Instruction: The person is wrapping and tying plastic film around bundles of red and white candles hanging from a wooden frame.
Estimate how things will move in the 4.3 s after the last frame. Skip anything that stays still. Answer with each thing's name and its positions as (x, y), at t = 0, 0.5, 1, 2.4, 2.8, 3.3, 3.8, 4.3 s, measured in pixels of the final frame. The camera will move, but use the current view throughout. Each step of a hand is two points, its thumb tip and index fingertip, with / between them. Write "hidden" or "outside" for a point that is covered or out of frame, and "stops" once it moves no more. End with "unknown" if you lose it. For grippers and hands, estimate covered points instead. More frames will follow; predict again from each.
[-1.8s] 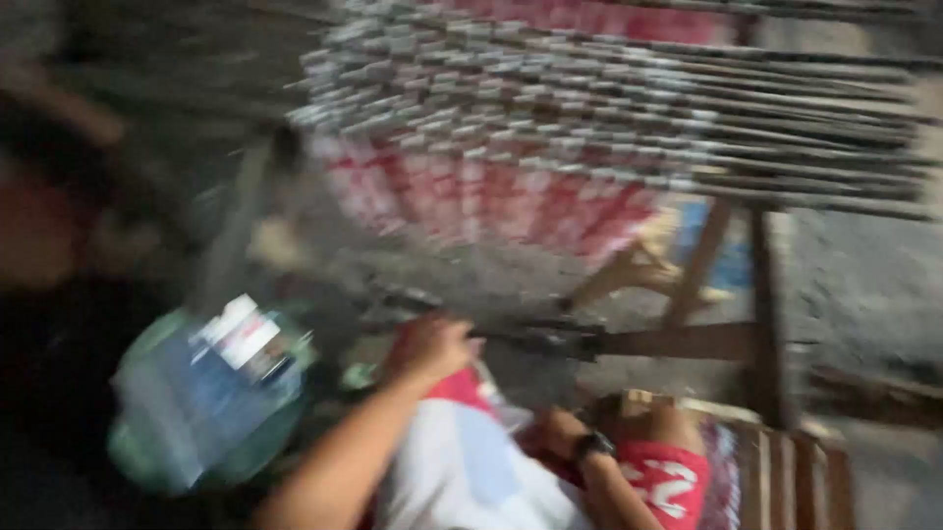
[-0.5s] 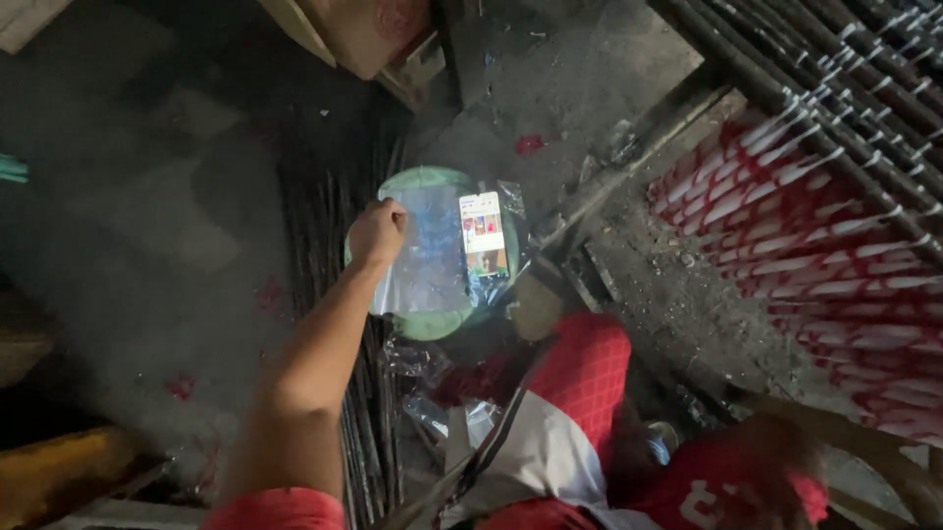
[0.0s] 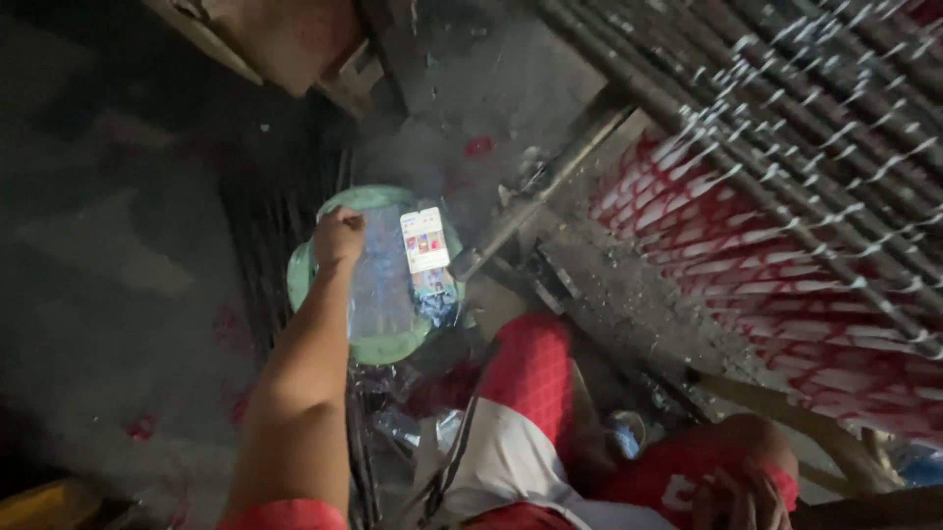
thin blue plastic tie strip: hidden hidden (265, 271) (705, 498) outside outside outside outside
left hand: (361, 217)/(360, 217) (325, 223)/(321, 216) (259, 136)/(252, 142) outside/(675, 519) outside outside outside outside

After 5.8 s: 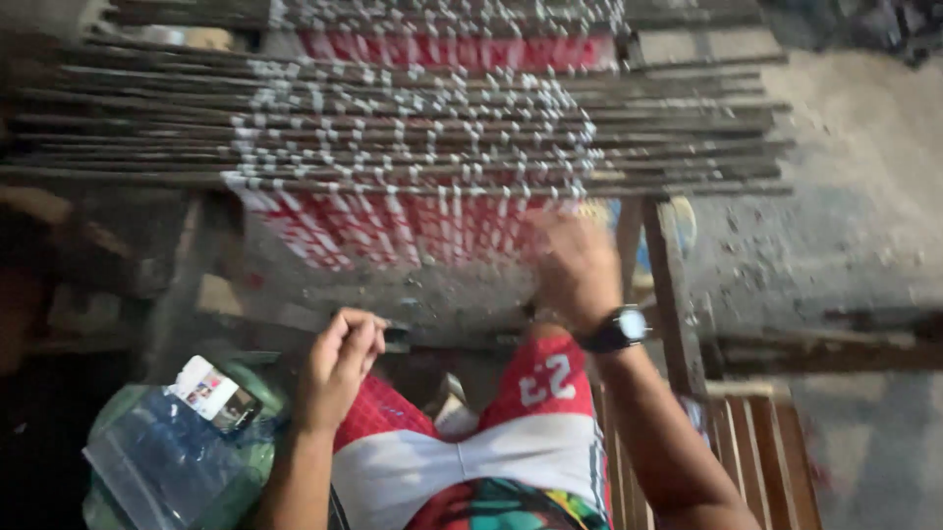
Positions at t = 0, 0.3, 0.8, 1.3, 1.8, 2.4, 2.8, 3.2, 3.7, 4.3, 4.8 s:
long dark wooden rod: (398, 190) (408, 188) (421, 191) (423, 208) (404, 227) (426, 241) (421, 251) (427, 248) (413, 247) (387, 249) (393, 247)
long dark wooden rod: hidden (407, 180) (407, 180) (407, 180) (365, 223) (317, 253) stops
bunch of red and white candles: (405, 231) (405, 231) (424, 243) (426, 257) (424, 263) (426, 274) (425, 290) (427, 287) (446, 275) (464, 282) (446, 298)
thin blue plastic tie strip: hidden (316, 348) (322, 304) (329, 260) (335, 216) (261, 255) hidden hidden hidden hidden hidden
left hand: (367, 323)/(381, 332) (327, 235)/(330, 238) (321, 187)/(314, 195) (324, 198)/(315, 202) (316, 221)/(314, 228) (245, 279)/(258, 276) (269, 332)/(286, 324) (229, 281)/(226, 267) (396, 281)/(396, 265) (351, 231)/(343, 239) (362, 243)/(353, 248)
right hand: (532, 252)/(523, 221) (566, 224)/(568, 184) (568, 218)/(580, 190) (572, 218)/(583, 195) (572, 244)/(584, 215) (590, 249)/(591, 225) (599, 260)/(597, 236) (606, 257)/(602, 239) (606, 250)/(599, 233) (597, 247)/(593, 236) (466, 259)/(455, 247)

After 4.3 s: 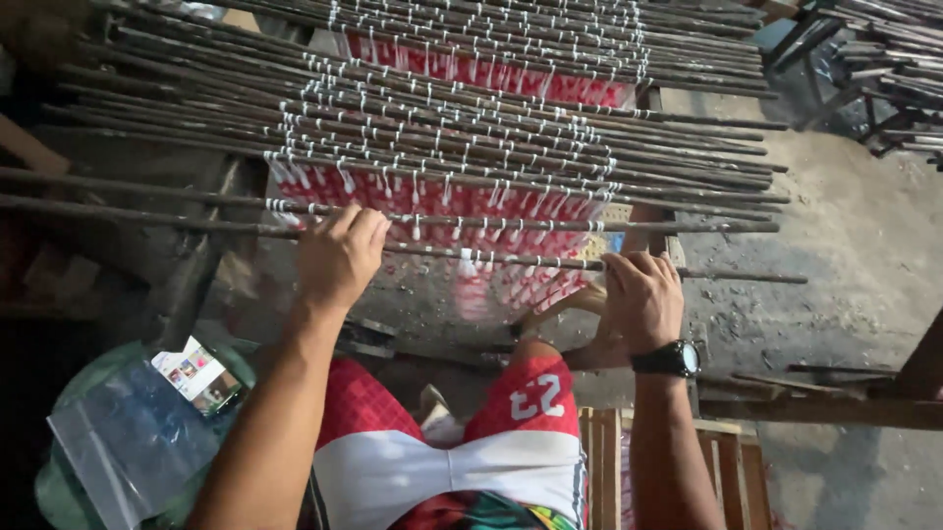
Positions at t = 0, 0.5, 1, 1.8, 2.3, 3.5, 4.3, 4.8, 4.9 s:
long dark wooden rod: (405, 247) (408, 248) (413, 248) (409, 248) (393, 253) (368, 255) (394, 264) (422, 259) (422, 253)
bunch of red and white candles: (479, 287) (459, 301) (445, 289) (451, 293) (444, 299) (424, 304) (452, 310) (463, 305) (468, 301)
left hand: (384, 223)/(374, 229) (390, 236)/(380, 240) (391, 233)/(377, 241) (388, 236)/(381, 245) (390, 239)/(382, 247) (402, 277)/(400, 272) (438, 292)/(437, 287) (418, 250)/(418, 250) (423, 248)/(421, 248)
right hand: (607, 271)/(604, 260) (486, 265)/(477, 252) (481, 263)/(482, 250) (478, 244)/(499, 245) (457, 258)/(491, 256) (407, 273)/(415, 251) (515, 264)/(516, 263) (522, 270)/(529, 262) (525, 263)/(531, 255)

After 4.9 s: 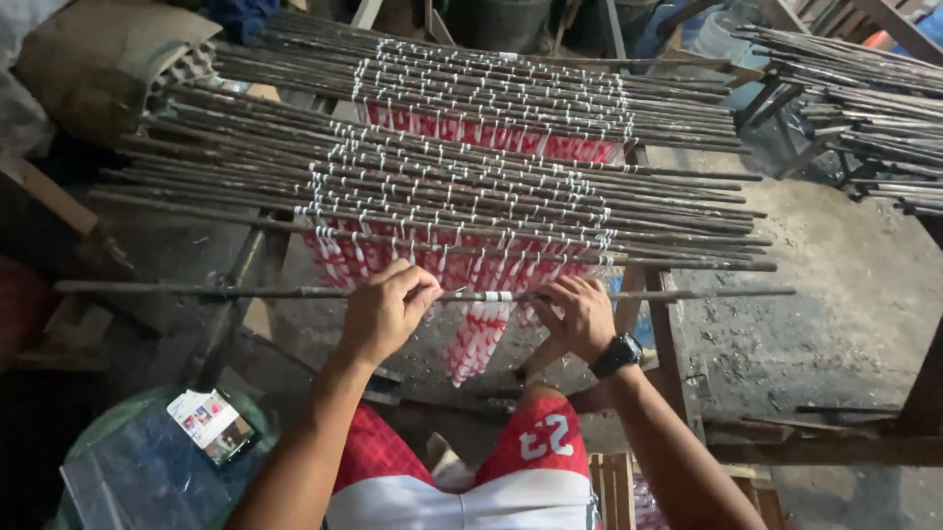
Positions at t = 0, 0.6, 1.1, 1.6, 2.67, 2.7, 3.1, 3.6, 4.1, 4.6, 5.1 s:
long dark wooden rod: (435, 294) (425, 292) (405, 290) (395, 293) (386, 288) (385, 290) (378, 290) (379, 290) (395, 292) (397, 291) (407, 293)
bunch of red and white candles: (477, 339) (475, 327) (463, 322) (451, 336) (450, 334) (449, 334) (456, 333) (440, 333) (456, 333) (443, 335) (448, 333)
thin blue plastic tie strip: (454, 290) hidden hidden hidden hidden hidden hidden (439, 271) hidden hidden hidden
left hand: (436, 289)/(434, 290) (426, 266)/(420, 270) (427, 268)/(418, 271) (427, 269)/(418, 274) (425, 267)/(416, 274) (425, 267)/(416, 273) (424, 269)/(413, 277) (426, 275)/(422, 273) (443, 294)/(442, 292) (449, 291)/(444, 287) (450, 285)/(446, 283)
right hand: (529, 303)/(534, 296) (517, 293)/(511, 285) (526, 300)/(533, 292) (489, 290)/(498, 286) (490, 284)/(497, 287) (489, 282)/(495, 285) (475, 291)/(489, 286) (485, 291)/(502, 297) (482, 293)/(501, 299) stops

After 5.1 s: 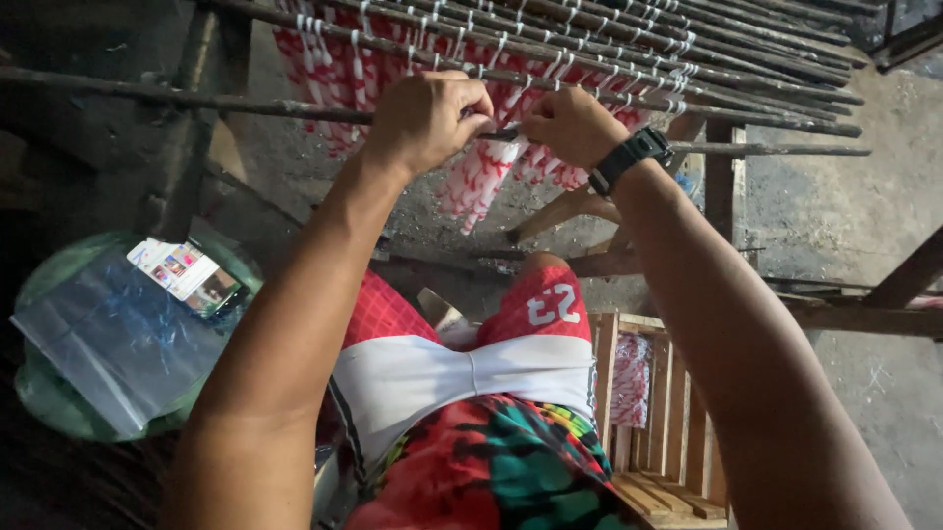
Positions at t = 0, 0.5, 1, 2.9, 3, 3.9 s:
long dark wooden rod: (427, 125) (439, 126) (444, 127) (456, 127) stops

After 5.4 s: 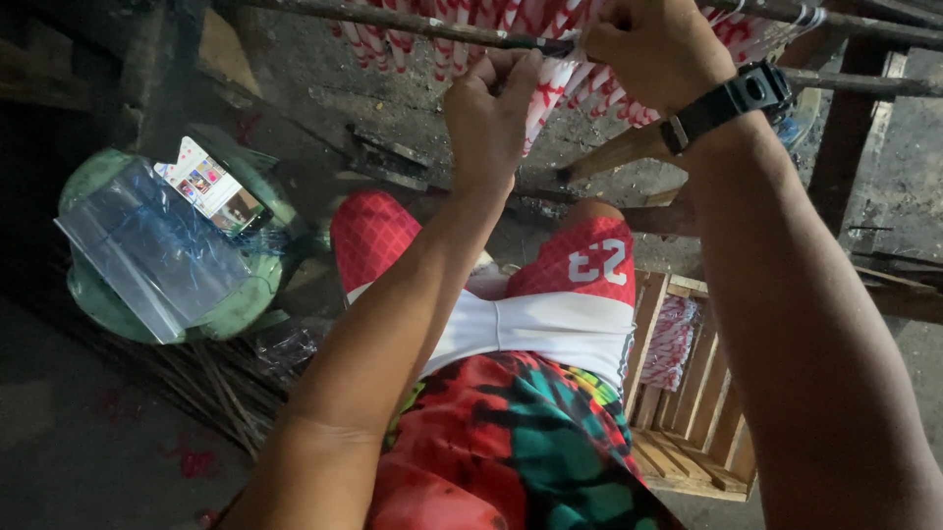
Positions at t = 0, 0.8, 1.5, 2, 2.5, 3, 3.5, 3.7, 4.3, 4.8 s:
long dark wooden rod: (494, 38) (501, 37) (493, 36) (523, 40) (529, 45) (644, 50) (644, 50) (593, 40) (620, 41) (620, 41)
bunch of red and white candles: (542, 96) (559, 81) (540, 110) (553, 115) (547, 113) (638, 136) (638, 136) (625, 128) (610, 131) (616, 135)
thin blue plastic tie strip: hidden hidden (468, 140) (461, 146) (492, 115) outside (688, 27) (667, 33) outside outside
left hand: (535, 57)/(537, 64) (561, 53)/(555, 81) (464, 138)/(468, 137) (456, 135)/(452, 150) (471, 127)/(472, 125) (641, 5)/outside (679, 7)/(635, 13) (654, 14)/(623, 25) (694, 45)/(679, 51) outside
right hand: (601, 35)/(623, 48) (602, 30)/(610, 50) (595, 31)/(602, 61) outside/(618, 24) (586, 38)/(598, 32) outside (675, 54)/(680, 31) (638, 55)/(656, 47) outside (631, 10)/(637, 15)

